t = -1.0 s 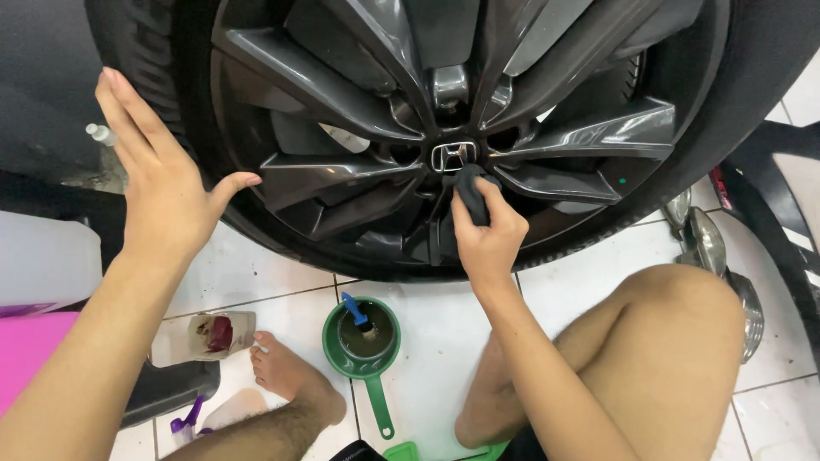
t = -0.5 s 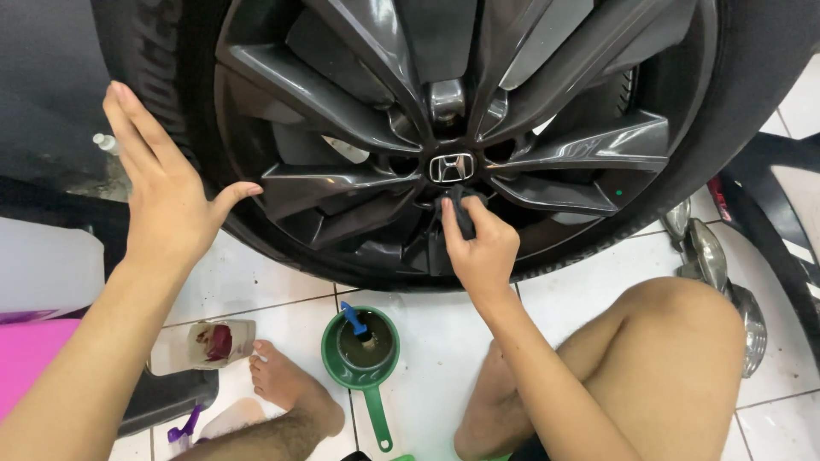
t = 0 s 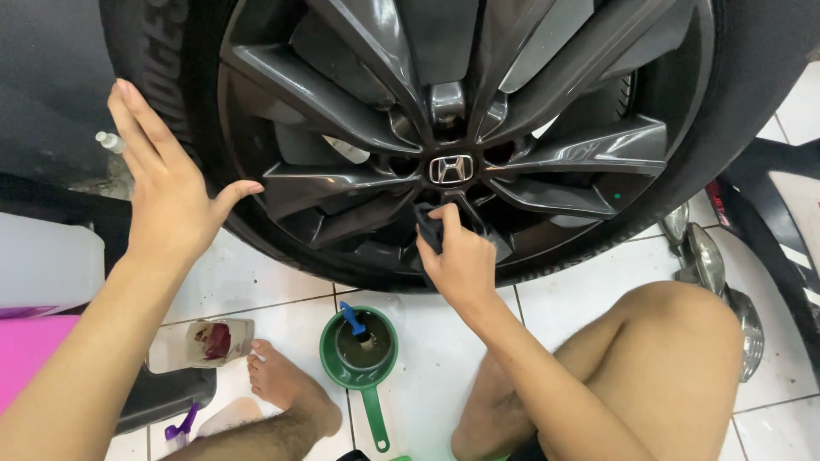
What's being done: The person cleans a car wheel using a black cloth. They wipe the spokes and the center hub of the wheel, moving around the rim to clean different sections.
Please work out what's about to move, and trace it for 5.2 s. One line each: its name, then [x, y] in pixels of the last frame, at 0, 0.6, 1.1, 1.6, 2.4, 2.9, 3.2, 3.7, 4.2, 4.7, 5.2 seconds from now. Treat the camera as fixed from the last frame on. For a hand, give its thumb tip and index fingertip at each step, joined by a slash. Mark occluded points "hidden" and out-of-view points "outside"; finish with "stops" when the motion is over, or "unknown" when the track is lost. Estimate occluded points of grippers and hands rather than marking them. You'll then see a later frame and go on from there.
black cloth: [429, 228] [445, 223] [435, 245] [421, 268] [429, 278] [438, 285] [460, 276] [453, 284] [447, 276] [453, 293] [484, 267]
left hand: [264, 181]/[125, 91] [263, 180]/[127, 93] [266, 178]/[126, 98] [264, 178]/[148, 109] [261, 180]/[146, 114] [268, 179]/[133, 107] [265, 178]/[128, 107] stops
right hand: [421, 232]/[436, 222] [429, 217]/[454, 218] [425, 225]/[445, 238] [408, 253]/[433, 267] [415, 264]/[439, 271] [427, 274]/[449, 275] [457, 270]/[463, 267] [445, 286]/[455, 270] [450, 277]/[455, 253] [453, 306]/[461, 268] [474, 266]/[511, 240]

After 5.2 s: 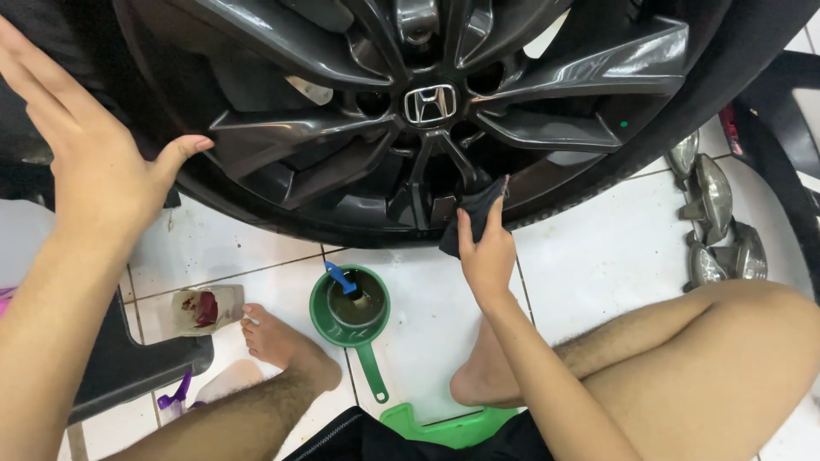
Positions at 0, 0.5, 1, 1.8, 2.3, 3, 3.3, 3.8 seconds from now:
black cloth: [474, 214] [469, 209] [470, 183] [440, 166] [379, 209] [354, 214] [350, 218] [316, 224]
left hand: [217, 135]/[9, 41] [217, 133]/[17, 45] [212, 129]/outside [208, 128]/[3, 15] [209, 127]/[21, 22] [209, 122]/[32, 24] [210, 123]/[38, 24] [209, 126]/[47, 34]
right hand: [464, 214]/[502, 183] [462, 196]/[489, 163] [453, 180]/[472, 151] [417, 172]/[425, 139] [374, 224]/[363, 189] [354, 233]/[355, 191] [356, 239]/[349, 201] [338, 245]/[303, 216]

